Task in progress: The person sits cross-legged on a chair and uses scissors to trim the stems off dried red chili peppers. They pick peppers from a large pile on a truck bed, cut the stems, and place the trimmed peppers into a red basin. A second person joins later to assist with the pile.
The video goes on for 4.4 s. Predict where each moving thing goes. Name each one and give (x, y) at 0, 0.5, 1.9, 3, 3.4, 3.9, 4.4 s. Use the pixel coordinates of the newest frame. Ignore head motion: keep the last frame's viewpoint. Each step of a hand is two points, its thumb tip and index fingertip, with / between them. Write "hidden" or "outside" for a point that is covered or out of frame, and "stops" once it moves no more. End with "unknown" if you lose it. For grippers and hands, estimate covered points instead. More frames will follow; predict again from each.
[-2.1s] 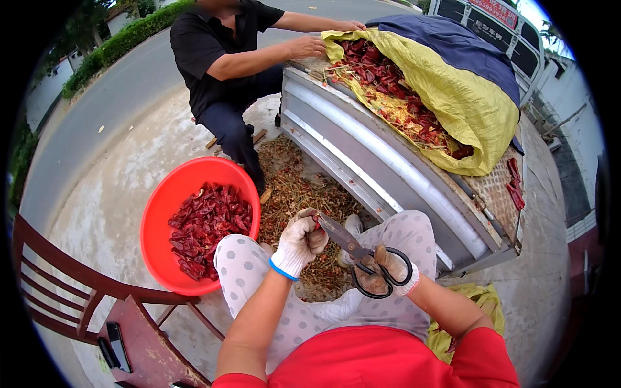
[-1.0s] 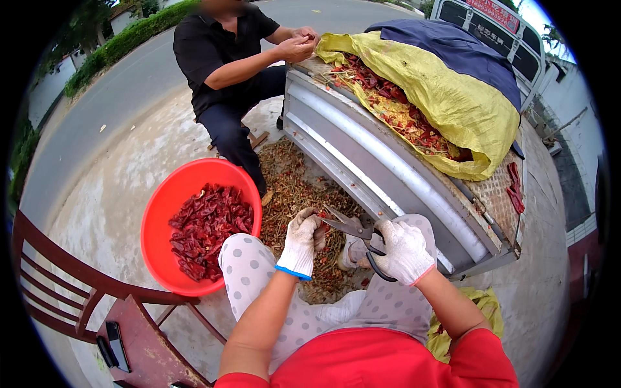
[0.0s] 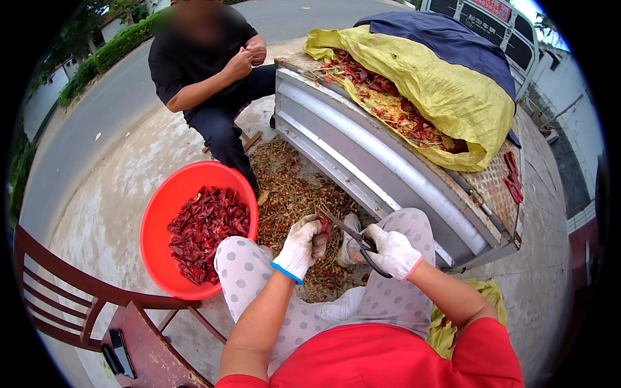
black-handled scissors: (360, 240) (467, 204) (498, 199) stops
dried red chili pepper: (323, 224) (224, 210) hidden hidden hidden hidden hidden
dried red chili pepper: hidden hidden (415, 123) (301, 231) (305, 239) (308, 233) (314, 226)
left hand: (320, 226)/(319, 226) (217, 201)/(223, 196) (198, 200)/(222, 190) (304, 214)/(311, 211) (307, 224)/(314, 215) (316, 223)/(319, 220) (316, 224)/(321, 224)
right hand: (360, 254)/(371, 238) (463, 219)/(476, 203) (420, 123)/(415, 119) (322, 245)/(311, 237) (317, 222)/(310, 215) (317, 217)/(316, 210) (317, 205)/(313, 208)

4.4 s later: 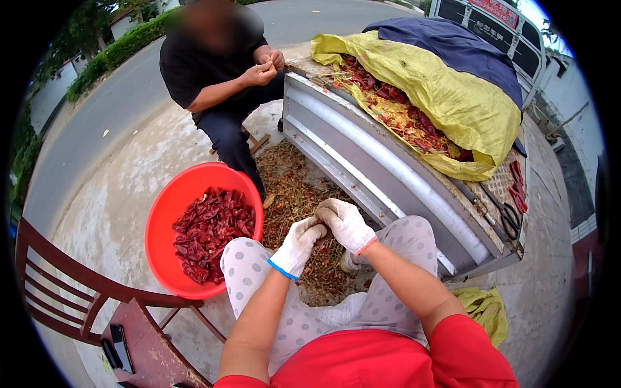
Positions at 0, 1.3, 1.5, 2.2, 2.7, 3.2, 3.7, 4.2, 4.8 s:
dried red chili pepper: (319, 231) (285, 227) (294, 228) (306, 239) (315, 248) (317, 247) (318, 246) (308, 249) (305, 245)
dried red chili pepper: hidden (421, 116) (425, 117) (311, 219) (312, 224) (312, 223) (318, 225) (305, 223) (301, 220)
left hand: (321, 229)/(326, 229) (284, 207)/(289, 212) (292, 208)/(297, 211) (307, 212)/(314, 206) (322, 230)/(325, 224) (326, 228)/(329, 224) (326, 229)/(327, 231) (315, 230)/(314, 222) (311, 228)/(310, 220)
right hand: (323, 210)/(319, 213) (433, 126)/(438, 122) (434, 126)/(436, 122) (316, 241)/(318, 230) (323, 224)/(317, 216) (323, 218)/(321, 215) (328, 208)/(328, 214) (392, 144)/(390, 132) (438, 119)/(438, 106)

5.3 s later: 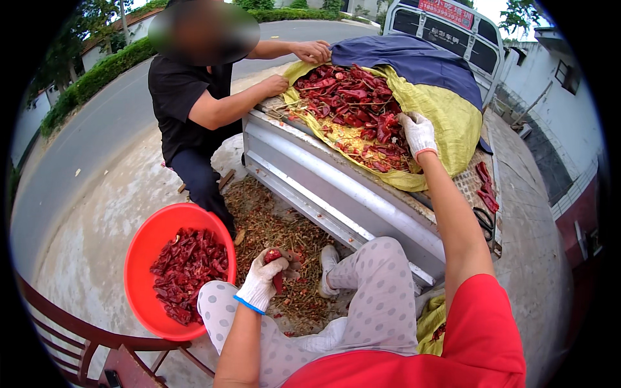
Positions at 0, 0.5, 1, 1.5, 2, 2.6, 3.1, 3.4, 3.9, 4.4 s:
dried red chili pepper: (278, 281) (283, 281) (285, 283) (286, 282) (286, 280) (235, 265) hidden hidden hidden hidden
dried red chili pepper: (273, 257) (274, 256) (275, 257) (276, 260) (276, 261) (221, 256) hidden hidden hidden hidden
dried red chili pepper: (399, 120) (290, 249) (283, 255) (286, 255) (289, 254) (211, 243) hidden hidden hidden hidden
dried red chili pepper: hidden hidden hidden hidden hidden hidden hidden (369, 120) (284, 258) (286, 258)
left hand: (282, 263)/(283, 256) (285, 264)/(281, 249) (288, 265)/(286, 243) (289, 264)/(288, 250) (290, 265)/(286, 251) (203, 251)/(215, 237) (176, 258)/(201, 246) (188, 249)/(202, 238) (286, 269)/(288, 249) (296, 265)/(293, 259)
right hand: (398, 116)/(398, 117) (300, 236)/(299, 240) (287, 251)/(291, 245) (290, 244)/(287, 246) (295, 236)/(293, 241) (310, 227)/(309, 219) (368, 137)/(359, 132) (368, 118)/(364, 111) (283, 251)/(280, 244) (288, 247)/(286, 251)

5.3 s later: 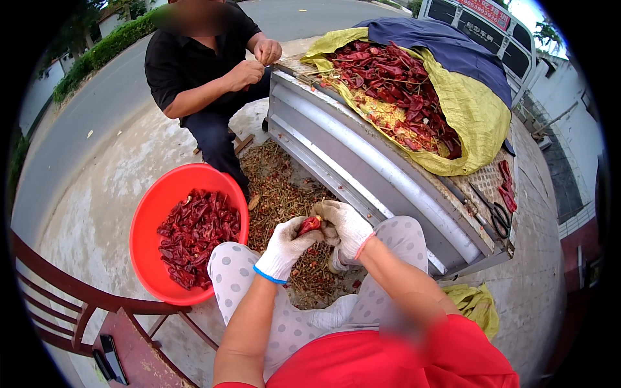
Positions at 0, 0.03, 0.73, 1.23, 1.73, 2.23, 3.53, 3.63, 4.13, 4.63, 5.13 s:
dried red chili pepper: (310, 225) (309, 227) (316, 231) (264, 217) (279, 227) (291, 241) (290, 218) (290, 219) (301, 249) (301, 251) (305, 247)
dried red chili pepper: hidden hidden hidden hidden (425, 107) (371, 153) (304, 235) (301, 235) (303, 233) (303, 235) (302, 228)
left hand: (319, 237)/(318, 227) (320, 238)/(319, 226) (321, 236)/(321, 236) (277, 218)/(274, 214) (286, 221)/(284, 221) (290, 219)/(301, 221) (293, 220)/(295, 212) (295, 220)/(294, 211) (308, 229)/(305, 213) (310, 232)/(310, 217) (308, 228)/(308, 223)
right hand: (320, 208)/(316, 216) (318, 209)/(314, 216) (320, 204)/(316, 210) (391, 129)/(390, 124) (425, 110)/(426, 103) (377, 154)/(373, 141) (313, 225)/(313, 219) (310, 229)/(310, 222) (305, 221)/(305, 197) (312, 224)/(308, 216) (312, 206)/(310, 214)

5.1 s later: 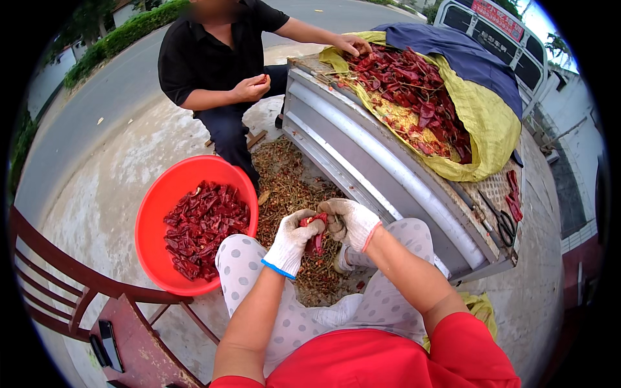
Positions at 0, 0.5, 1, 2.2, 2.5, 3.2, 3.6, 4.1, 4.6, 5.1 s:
dried red chili pepper: (316, 242) (266, 221) hidden hidden hidden hidden hidden hidden hidden hidden
dried red chili pepper: (314, 224) (260, 206) hidden hidden hidden hidden hidden hidden hidden hidden
small red chili pepper: hidden hidden hidden (419, 130) (342, 219) (320, 218) (326, 221) (325, 223) (318, 227) (304, 219)
left hand: (320, 224)/(320, 219) (247, 198)/(255, 193) (176, 215)/(198, 201) (287, 213)/(281, 193) (330, 239)/(322, 202) (323, 227)/(329, 217) (322, 229)/(329, 224) (324, 230)/(331, 224) (313, 233)/(323, 224) (301, 227)/(310, 217)
right hand: (326, 203)/(324, 210) (332, 207)/(334, 193) (435, 141)/(433, 136) (430, 135)/(429, 136) (349, 211)/(350, 214) (331, 225)/(324, 211) (339, 220)/(333, 215) (359, 244)/(355, 237) (507, 229)/(506, 217) (503, 240)/(508, 233)

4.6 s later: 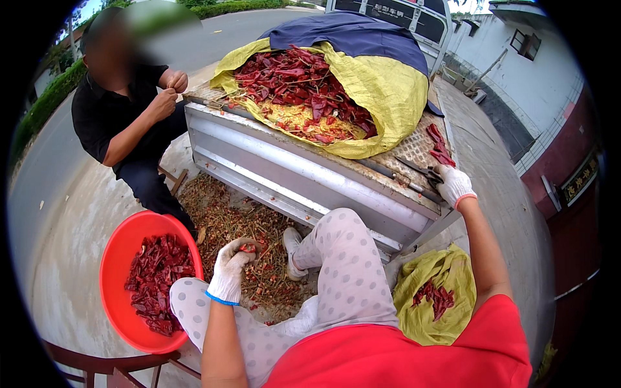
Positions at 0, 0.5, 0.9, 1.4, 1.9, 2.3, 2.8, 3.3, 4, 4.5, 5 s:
black-handled scissors: (429, 175) (429, 183) (321, 276) (287, 282) (278, 283) (272, 278) (271, 274) (279, 253) (282, 260) (413, 187) (431, 177)
small red chili pepper: (247, 249) (231, 247) (245, 256) (245, 261) (242, 259) (236, 254) (233, 255) (240, 249) (244, 253) (146, 277) hidden
left hand: (245, 257)/(251, 245) (231, 256)/(236, 243) (243, 266)/(250, 255) (245, 272)/(252, 259) (243, 271)/(248, 253) (236, 267)/(239, 250) (230, 268)/(234, 257) (245, 261)/(257, 249) (244, 263)/(250, 260) (132, 277)/(137, 263) (138, 274)/(144, 265)
right hand: (441, 182)/(437, 171) (442, 194)/(445, 185) (342, 279)/(342, 292) (314, 259)/(324, 303) (308, 254)/(312, 303) (303, 254)/(303, 295) (302, 246)/(284, 279) (297, 267)/(300, 240) (294, 274)/(306, 258) (415, 195)/(424, 185) (443, 183)/(443, 175)

